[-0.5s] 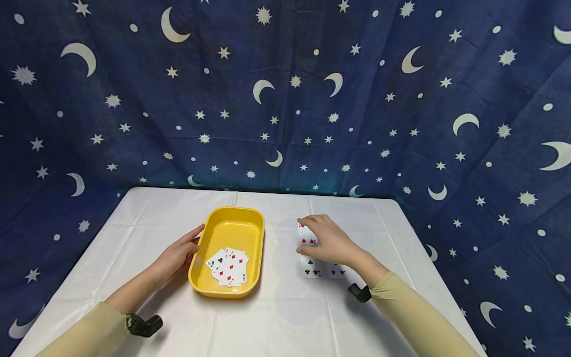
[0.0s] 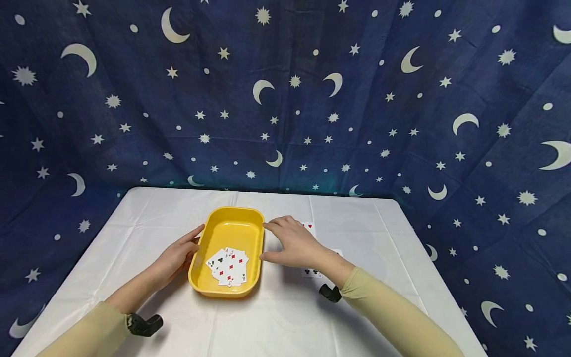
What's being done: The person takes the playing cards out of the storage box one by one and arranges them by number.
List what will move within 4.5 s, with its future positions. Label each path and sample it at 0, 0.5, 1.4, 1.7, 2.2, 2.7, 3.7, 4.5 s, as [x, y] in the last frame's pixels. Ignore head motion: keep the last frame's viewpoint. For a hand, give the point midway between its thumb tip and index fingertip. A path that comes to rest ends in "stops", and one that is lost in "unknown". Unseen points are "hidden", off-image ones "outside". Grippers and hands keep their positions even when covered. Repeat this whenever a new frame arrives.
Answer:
right hand: [263, 241] [238, 257] [236, 273] [236, 271] [232, 271] [232, 269] [236, 272] [232, 266]

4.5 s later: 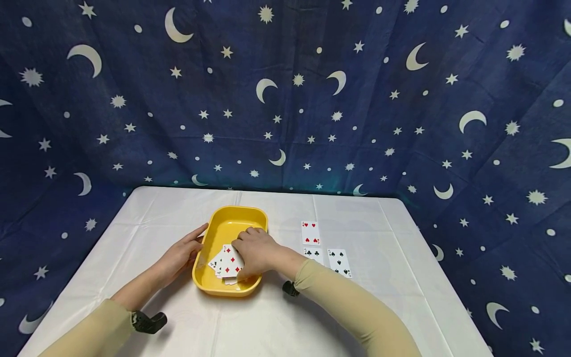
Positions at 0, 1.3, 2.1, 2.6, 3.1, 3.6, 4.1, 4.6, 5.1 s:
five of diamonds playing card: [232, 261] [306, 229] [353, 247] [364, 261] stops
right hand: [235, 265] [310, 231] [359, 248] [370, 261] [369, 265] [370, 266] [369, 265] [368, 257] [338, 241]

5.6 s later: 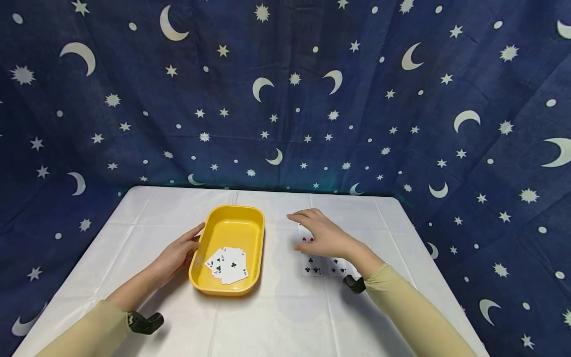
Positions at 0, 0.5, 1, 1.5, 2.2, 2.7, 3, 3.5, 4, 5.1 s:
right hand: [293, 233] [260, 236] [238, 255] [236, 266] [237, 269] [237, 270] [236, 269] [234, 271] [234, 270] [232, 262]

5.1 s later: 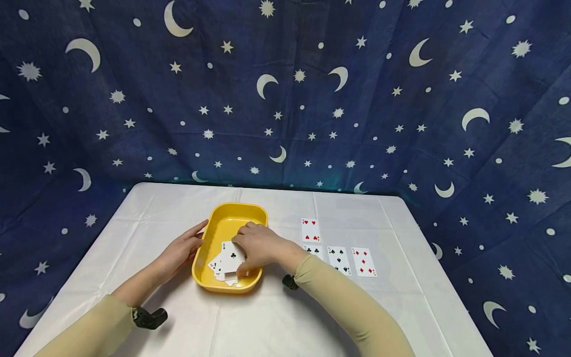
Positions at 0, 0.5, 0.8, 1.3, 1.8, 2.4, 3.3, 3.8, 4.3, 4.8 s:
ace of clubs playing card: [233, 256] [250, 233] [278, 226] [314, 251] [322, 281] [320, 297] [320, 298] [319, 303] stops
right hand: [236, 260] [253, 234] [282, 229] [319, 253] [327, 286] [322, 302] [322, 302] [324, 289] [300, 250] [260, 242]

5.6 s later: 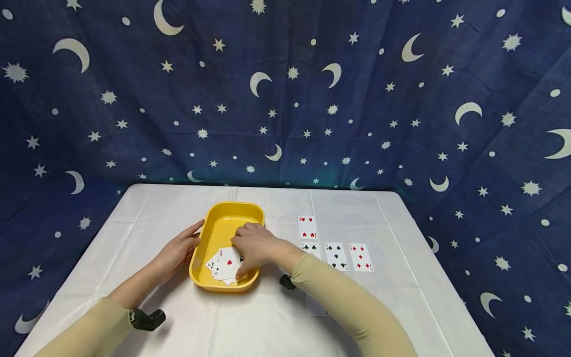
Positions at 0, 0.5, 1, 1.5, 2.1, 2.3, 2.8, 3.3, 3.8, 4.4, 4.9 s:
ace of hearts playing card: [229, 262] [229, 262] [229, 262] [230, 262] [229, 255] [233, 248] [255, 237] [302, 244] [332, 265] [347, 291] [347, 295]
right hand: [235, 263] [237, 268] [236, 267] [235, 267] [234, 258] [238, 249] [260, 239] [307, 246] [338, 268] [353, 293] [353, 299]

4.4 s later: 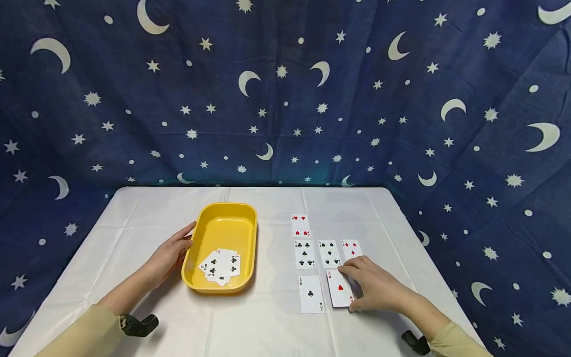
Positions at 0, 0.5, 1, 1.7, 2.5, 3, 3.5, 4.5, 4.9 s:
right hand: [346, 290] [347, 295] [347, 295] [346, 291] [312, 249] [265, 236] [231, 243] [220, 267] [223, 263]

